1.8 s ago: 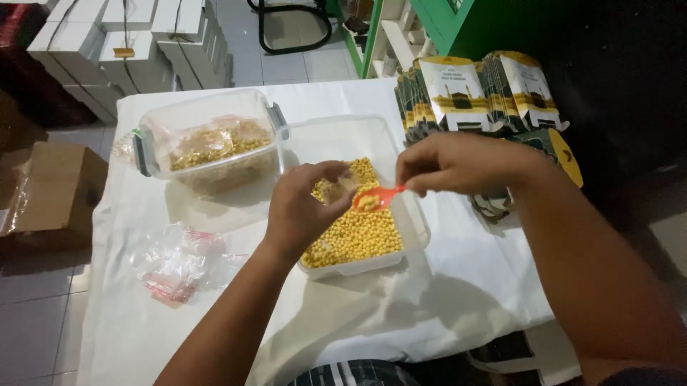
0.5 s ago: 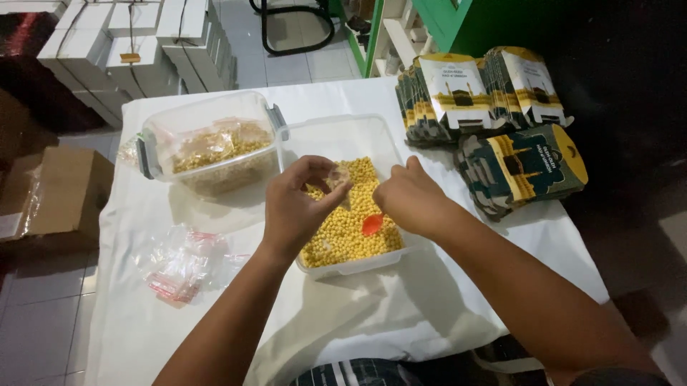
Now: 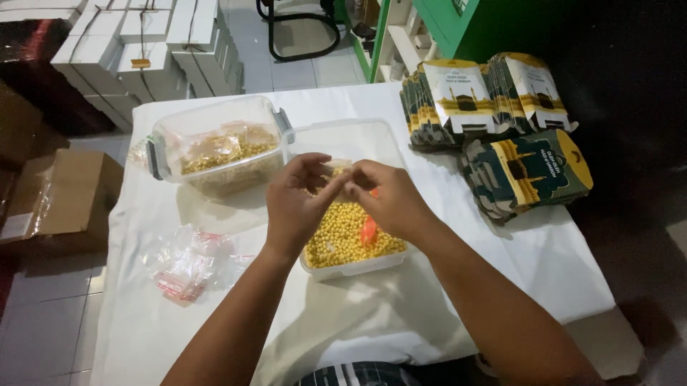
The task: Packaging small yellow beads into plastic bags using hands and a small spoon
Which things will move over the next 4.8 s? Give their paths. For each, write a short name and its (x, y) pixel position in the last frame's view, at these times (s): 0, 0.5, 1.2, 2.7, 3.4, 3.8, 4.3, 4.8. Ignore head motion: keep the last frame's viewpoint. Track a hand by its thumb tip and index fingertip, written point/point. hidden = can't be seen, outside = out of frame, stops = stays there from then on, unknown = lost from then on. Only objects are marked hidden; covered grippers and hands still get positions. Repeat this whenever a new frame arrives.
small clear zip bag: (339, 177) (343, 180) (349, 190) (171, 142) (186, 156) stops
small clear zip bag: hidden hidden hidden hidden (234, 279) (268, 229) (352, 195) (347, 193)
left hand: (349, 177)/(329, 161) (337, 169)/(337, 169) (344, 177)/(342, 177) (133, 135)/(133, 135) (234, 299)/(238, 291) (258, 224)/(260, 223) (341, 179)/(342, 187) (219, 224)/(215, 234)
right hand: (342, 188)/(343, 185) (353, 172)/(354, 174) (356, 175)/(357, 179) (347, 231)/(353, 224) (345, 227)/(351, 230) (336, 225)/(347, 214) (364, 196)/(366, 204) (373, 189)/(361, 200)

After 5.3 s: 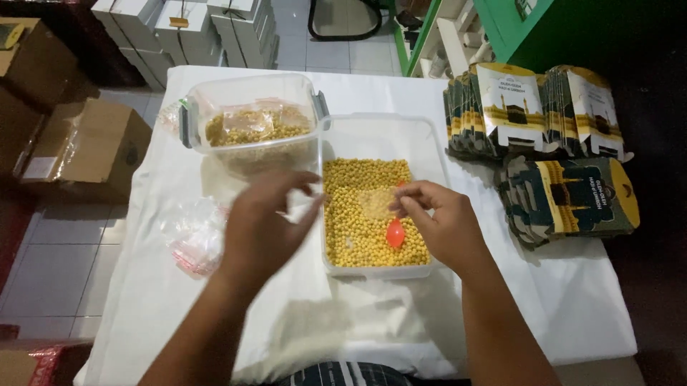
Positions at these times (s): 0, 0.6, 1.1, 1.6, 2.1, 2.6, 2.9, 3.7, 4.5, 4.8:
small clear zip bag: (378, 203) (397, 186) (399, 208) (402, 206) (397, 206) (400, 211) (398, 214) (397, 216) (386, 176) (382, 172)
left hand: (319, 199)/(318, 181) (408, 204)/(398, 200) (407, 210)/(399, 207) (403, 212)/(394, 210) (395, 205)/(389, 204) (399, 222)/(420, 195) (396, 226)/(412, 196) (392, 227)/(404, 214) (402, 181)/(390, 161) (398, 172)/(387, 157)
right hand: (405, 202)/(392, 197) (395, 204)/(410, 212) (391, 211)/(411, 220) (387, 221)/(411, 225) (399, 204)/(415, 217) (401, 203)/(404, 218) (402, 208)/(400, 218) (395, 210)/(410, 216) (411, 201)/(393, 198) (387, 220)/(395, 226)

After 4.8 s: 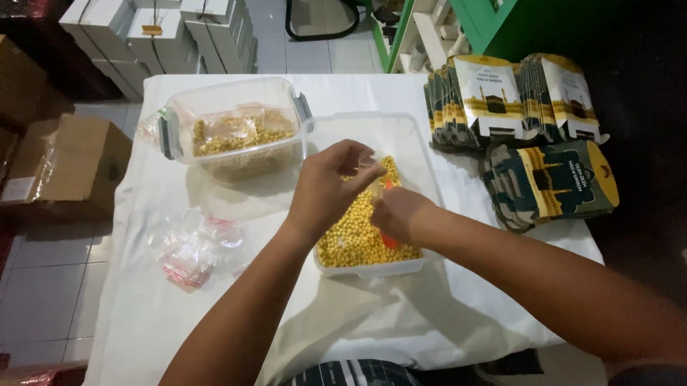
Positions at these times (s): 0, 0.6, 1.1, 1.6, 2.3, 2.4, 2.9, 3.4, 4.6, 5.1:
small orange plastic spoon: (389, 220) (368, 225) (358, 204) (365, 242) (426, 169) (425, 172) (429, 177) (434, 161) (410, 204) (432, 180)
small clear zip bag: (368, 172) (367, 173) (366, 174) (368, 169) (370, 184) (370, 185) (378, 186) (374, 183) (364, 175) (379, 188)
left hand: (384, 170)/(372, 156) (380, 171)/(370, 155) (381, 170)/(368, 156) (381, 173)/(371, 153) (385, 194)/(378, 166) (385, 195)/(379, 168) (388, 201)/(382, 174) (385, 192)/(379, 170) (387, 182)/(374, 159) (390, 202)/(386, 172)
right hand: (378, 218)/(386, 223) (386, 221)/(394, 220) (372, 204)/(382, 210) (380, 234)/(379, 238) (446, 164)/(438, 162) (443, 163)/(430, 156) (447, 173)/(432, 170) (458, 157)/(445, 164) (431, 199)/(423, 200) (443, 171)/(431, 165)

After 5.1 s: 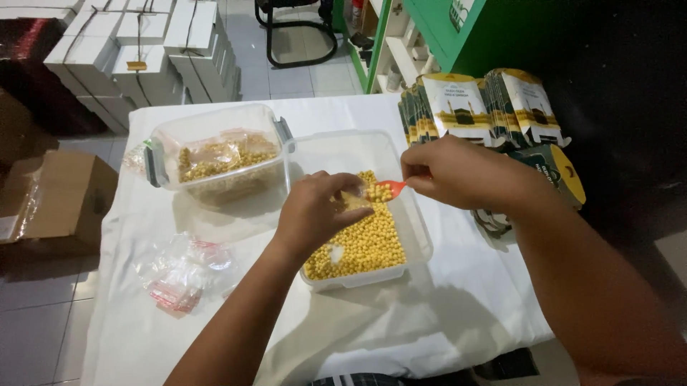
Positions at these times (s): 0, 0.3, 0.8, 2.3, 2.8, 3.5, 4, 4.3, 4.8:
small orange plastic spoon: (396, 188) (397, 188) (396, 186) (379, 224) (397, 191) (401, 193) (405, 172) (368, 227) (352, 259)
small clear zip bag: (355, 199) (357, 200) (357, 201) (342, 189) (356, 201) (359, 204) (351, 192) (343, 184) (348, 186)
left hand: (366, 212)/(361, 184) (366, 213)/(361, 187) (370, 215)/(364, 189) (361, 192)/(350, 174) (368, 215)/(362, 191) (367, 218)/(365, 194) (365, 199)/(355, 176) (359, 185)/(351, 163) (336, 182)/(347, 147)
right hand: (412, 179)/(402, 175) (414, 180)/(409, 181) (413, 181)/(410, 179) (395, 217)/(391, 226) (415, 184)/(412, 187) (418, 183)/(423, 192) (430, 165)/(425, 172) (386, 227)/(385, 231) (361, 183)/(357, 178)

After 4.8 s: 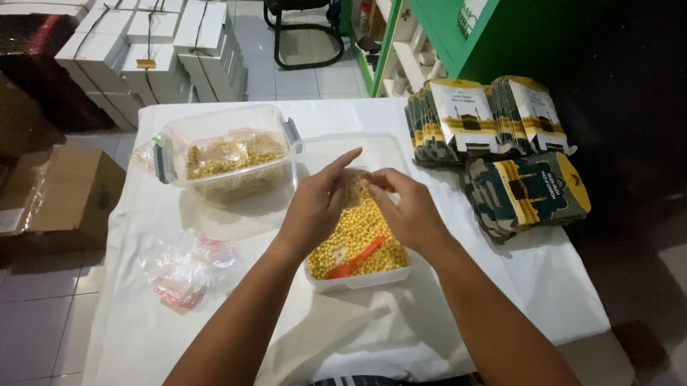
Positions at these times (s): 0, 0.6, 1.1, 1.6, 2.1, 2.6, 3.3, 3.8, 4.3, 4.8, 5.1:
small clear zip bag: (353, 189) (360, 193) (361, 199) (361, 201) (361, 197) (339, 171) (260, 131) stops
small clear zip bag: hidden hidden hidden hidden hidden hidden hidden (225, 278) (305, 189) (355, 213) (350, 201)
left hand: (342, 184)/(354, 151) (359, 185)/(362, 176) (363, 190)/(363, 186) (361, 192)/(361, 189) (363, 192)/(358, 191) (325, 161)/(322, 159) (235, 221)/(229, 217) (224, 283)/(227, 280) (315, 202)/(306, 197) (369, 224)/(362, 222) (368, 220)/(362, 219)
right hand: (367, 186)/(363, 181) (376, 179)/(375, 184) (374, 186)/(373, 191) (374, 187)/(373, 192) (370, 191)/(376, 196) (361, 221)/(365, 222) (352, 228)/(365, 241) (353, 235)/(367, 245) (351, 228)/(360, 228) (359, 233)/(368, 225) (371, 219)/(366, 218)

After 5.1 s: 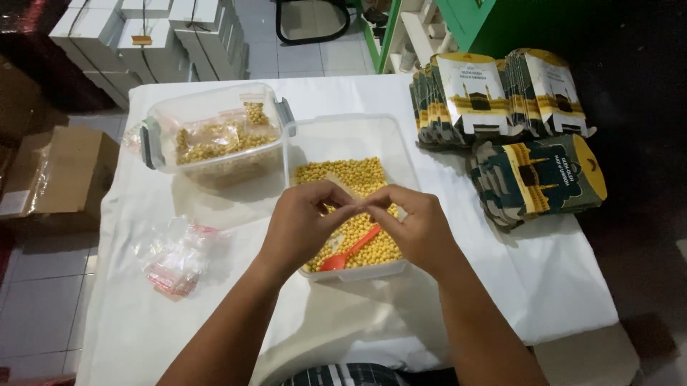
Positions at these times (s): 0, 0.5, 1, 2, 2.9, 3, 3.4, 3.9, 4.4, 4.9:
small orange plastic spoon: (350, 251) (350, 251) (350, 251) (350, 251) (350, 251) (350, 251) (350, 251) (343, 257) (326, 167) (338, 218)
small clear zip bag: (342, 190) (346, 188) (365, 213) (364, 216) (371, 219) (369, 219) (354, 204) (346, 177) (327, 156) (327, 159)
left hand: (362, 210)/(355, 209) (360, 224)/(354, 221) (365, 231)/(379, 199) (371, 231)/(374, 202) (369, 229)/(371, 216) (369, 229)/(371, 214) (363, 218)/(358, 190) (360, 176)/(344, 163) (345, 159)/(325, 147) (345, 162)/(325, 148)
right hand: (364, 209)/(359, 208) (361, 209)/(357, 215) (359, 213)/(365, 221) (364, 211)/(376, 226) (366, 215)/(377, 227) (363, 215)/(381, 224) (396, 188)/(391, 204) (371, 241)/(360, 246) (342, 171)/(352, 176) (373, 215)/(363, 215)

